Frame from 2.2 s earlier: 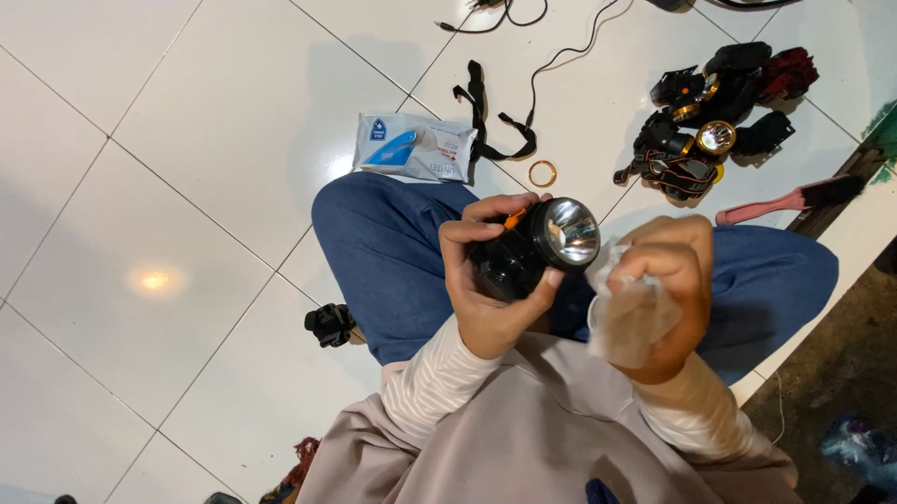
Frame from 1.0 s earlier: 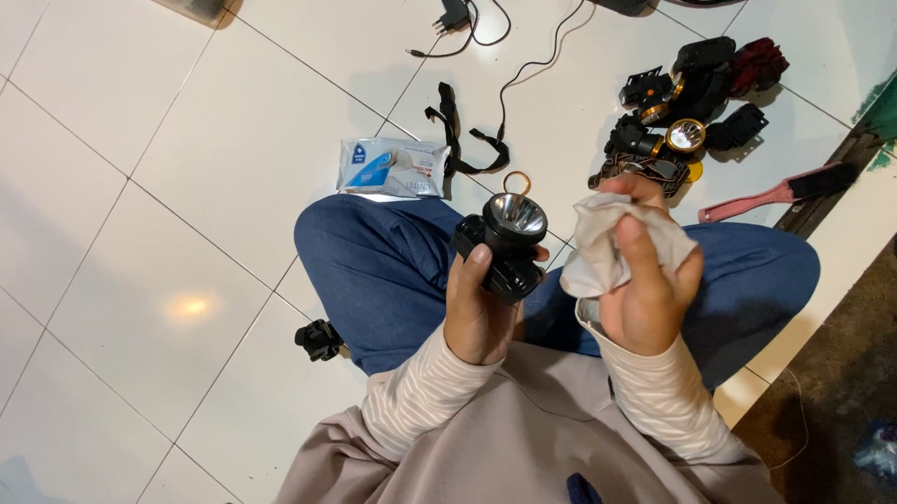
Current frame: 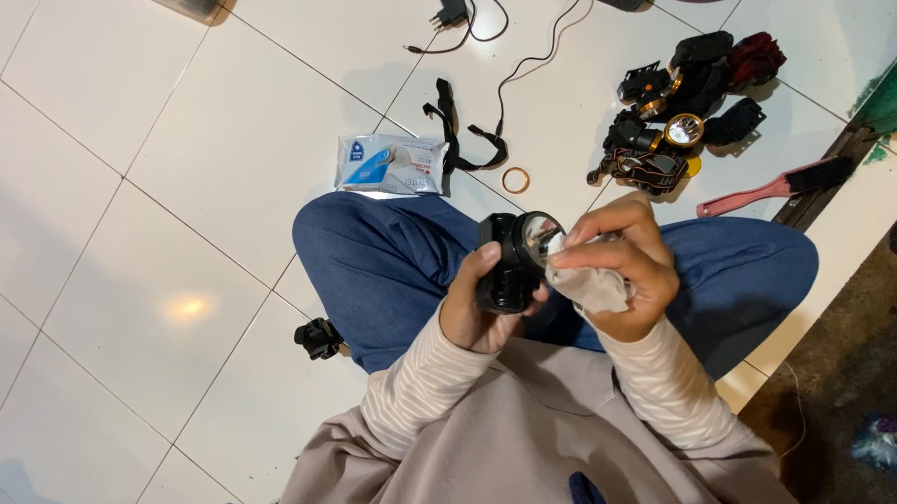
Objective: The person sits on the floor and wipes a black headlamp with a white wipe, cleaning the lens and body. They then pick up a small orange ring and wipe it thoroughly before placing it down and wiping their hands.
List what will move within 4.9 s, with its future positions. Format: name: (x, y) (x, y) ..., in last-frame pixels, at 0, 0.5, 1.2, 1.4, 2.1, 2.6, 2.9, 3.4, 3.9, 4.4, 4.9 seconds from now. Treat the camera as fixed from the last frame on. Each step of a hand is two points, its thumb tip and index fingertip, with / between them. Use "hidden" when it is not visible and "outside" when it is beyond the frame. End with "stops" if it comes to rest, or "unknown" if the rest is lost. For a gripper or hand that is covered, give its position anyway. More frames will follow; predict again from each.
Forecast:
black headlamp: (516, 258) (516, 299) (490, 307) (496, 310) (502, 276) (487, 260) (475, 254) (447, 236) (468, 249) stops
white wipe: (589, 281) (614, 270) (602, 296) (599, 284) (642, 263) (624, 297) (562, 295) (632, 251) (541, 293) (517, 290) (610, 299)
left hand: (496, 243)/(525, 253) (501, 267)/(556, 305) (514, 347)/(488, 270) (513, 342)/(499, 283) (512, 291)/(508, 258) (485, 256)/(489, 246) (491, 267)/(471, 239) (451, 240)/(457, 222) (464, 256)/(475, 239) (473, 265)/(460, 249) (473, 269)/(451, 245)
right hand: (552, 271)/(553, 260) (595, 281)/(581, 259) (556, 287)/(554, 268) (564, 264)/(556, 267) (571, 337)/(543, 322) (604, 290)/(609, 279) (528, 265)/(537, 259) (606, 213)/(621, 209) (507, 259)/(517, 238) (510, 263)/(515, 252) (591, 282)/(593, 273)

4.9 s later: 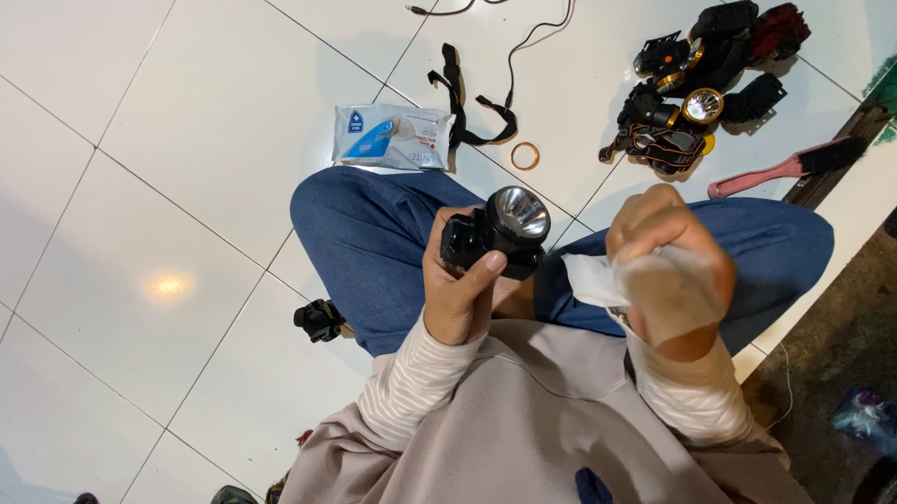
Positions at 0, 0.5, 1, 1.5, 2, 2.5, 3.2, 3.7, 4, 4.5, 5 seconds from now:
black headlamp: (498, 235) (456, 157) (486, 160) stops
white wipe: (648, 284) (713, 231) (645, 245) (629, 251) (619, 251) (579, 215) (591, 212) (591, 215) (587, 237) (583, 220) (557, 244)
small orange ring: (524, 155) (524, 155) (524, 155) (533, 161) (541, 167) (549, 172) (607, 152) (597, 159) (578, 185) (561, 185) (580, 196)
left hand: (499, 251)/(473, 224) (466, 176)/(429, 147) (487, 181)/(477, 153) (523, 171)/(540, 146) (529, 168)/(532, 157) (538, 173)/(539, 163) (524, 191)/(521, 177) (541, 200)/(536, 180) (556, 189)/(558, 168) (548, 212)/(538, 195) (558, 224)/(557, 210)
right hand: (629, 267)/(628, 256) (740, 199)/(737, 209) (683, 221)/(669, 210) (663, 218)/(659, 220) (639, 219)/(641, 219) (566, 185)/(573, 169) (596, 170)/(600, 169) (593, 179)/(593, 177) (575, 204)/(577, 197) (606, 187)/(601, 183) (563, 202)/(571, 189)

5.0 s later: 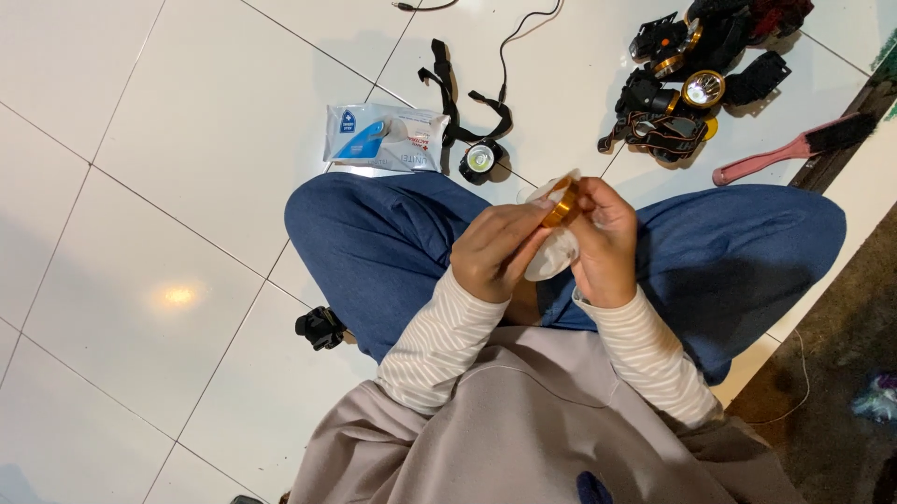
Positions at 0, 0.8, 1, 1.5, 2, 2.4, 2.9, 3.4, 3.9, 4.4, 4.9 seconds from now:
white wipe: (555, 244) (591, 220) (573, 222) (581, 219) (594, 208) (602, 212) (622, 214) (611, 211) (599, 230) (608, 233) (621, 229)
small orange ring: (562, 203) (549, 210) (566, 207) (550, 218) (581, 216) (569, 216) (593, 221) (566, 235) (596, 233) (582, 242) (598, 232)
left hand: (554, 223)/(551, 209) (556, 231)/(552, 196) (561, 238)/(555, 211) (550, 227)/(546, 231) (571, 244)/(568, 232) (562, 231)/(558, 238) (580, 255)/(582, 240) (570, 223)/(577, 231) (586, 260)/(584, 246) (578, 248)/(570, 255) (588, 254)/(588, 254)
right hand: (559, 199)/(566, 185) (569, 192)/(570, 193) (564, 195)/(576, 193) (565, 196)/(561, 199) (574, 191)/(594, 198) (576, 194)/(582, 194) (587, 187)/(606, 193) (599, 204)/(588, 213) (582, 211)/(601, 203) (601, 212)/(591, 216) (586, 206)/(606, 201)

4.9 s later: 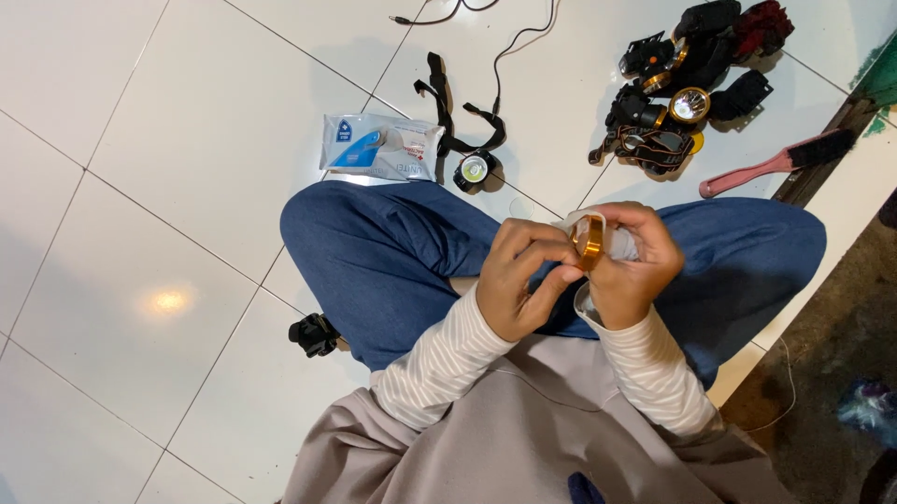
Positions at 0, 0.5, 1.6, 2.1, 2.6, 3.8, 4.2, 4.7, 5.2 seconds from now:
white wipe: (611, 239) (603, 242) (608, 247) (591, 253) (586, 241) (569, 289) (567, 294) (572, 309) (564, 291)
small orange ring: (589, 242) (571, 247) (564, 240) (554, 233) (542, 236) (546, 244) (545, 249) (549, 269) (538, 251)
left hand: (579, 264)/(578, 264) (568, 257)/(568, 253) (554, 250)/(556, 254) (541, 235)/(550, 251) (530, 239)/(525, 237) (558, 263)/(540, 212) (558, 268)/(547, 222) (561, 279)/(556, 238) (542, 263)/(536, 227)
right hand: (577, 216)/(596, 212) (596, 216)/(587, 220) (584, 220)/(586, 217) (615, 213)/(598, 212) (554, 245)/(552, 235) (555, 265)/(555, 269) (555, 275)/(552, 274) (569, 274)/(555, 268) (552, 275)/(543, 273)

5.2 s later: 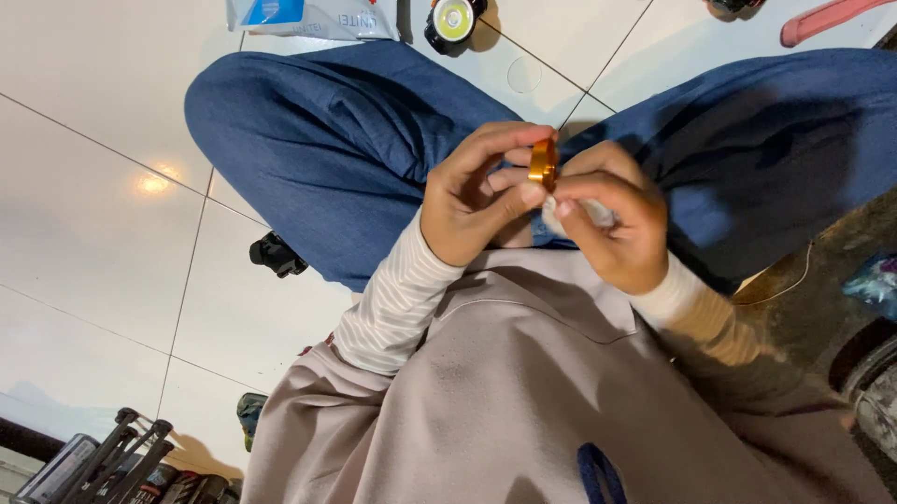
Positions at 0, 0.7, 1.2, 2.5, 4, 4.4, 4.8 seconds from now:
white wipe: (575, 216) (592, 202) (571, 191) (556, 120) (533, 87) (556, 98) (572, 80)
small orange ring: (542, 164) (561, 162) (560, 142) (552, 69) (514, 24) (538, 41) (535, 34)
left hand: (547, 186)/(542, 127) (577, 187)/(574, 127) (569, 158)/(570, 100) (563, 92)/(560, 35) (525, 40)/(506, 1) (553, 66)/outside (549, 68)/outside
right hand: (560, 194)/(548, 192) (573, 170)/(583, 165) (583, 138)/(572, 134) (557, 48)/(566, 63) (532, 45)/(527, 50) (562, 54)/(553, 47) (583, 33)/(568, 22)

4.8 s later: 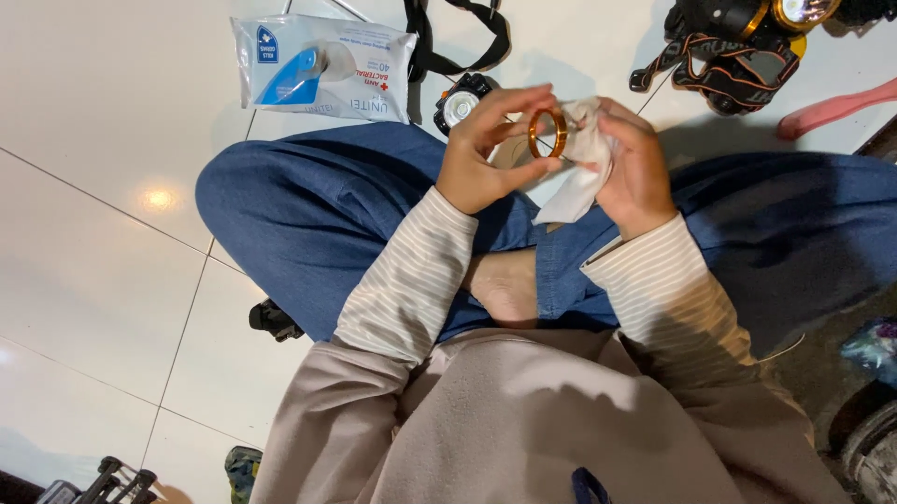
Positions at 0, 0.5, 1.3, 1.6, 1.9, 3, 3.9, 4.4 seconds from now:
white wipe: (580, 165) (569, 161) (549, 173) (544, 161) (552, 158) (567, 158) (574, 157) (556, 162)
small orange ring: (547, 133) (535, 113) (532, 144) (526, 132) (528, 132) (537, 133) (540, 135) (537, 142)
left hand: (559, 164)/(547, 90) (552, 141)/(537, 80) (526, 126)/(528, 119) (517, 124)/(516, 114) (513, 123)/(516, 122) (537, 134)/(515, 131) (529, 127)/(526, 129) (534, 141)/(518, 142)
right hand: (592, 122)/(577, 112) (572, 138)/(558, 106) (538, 131)/(531, 144) (517, 154)/(536, 155) (523, 147)/(542, 159) (524, 156)/(551, 155) (535, 153)/(567, 155) (521, 169)/(554, 160)

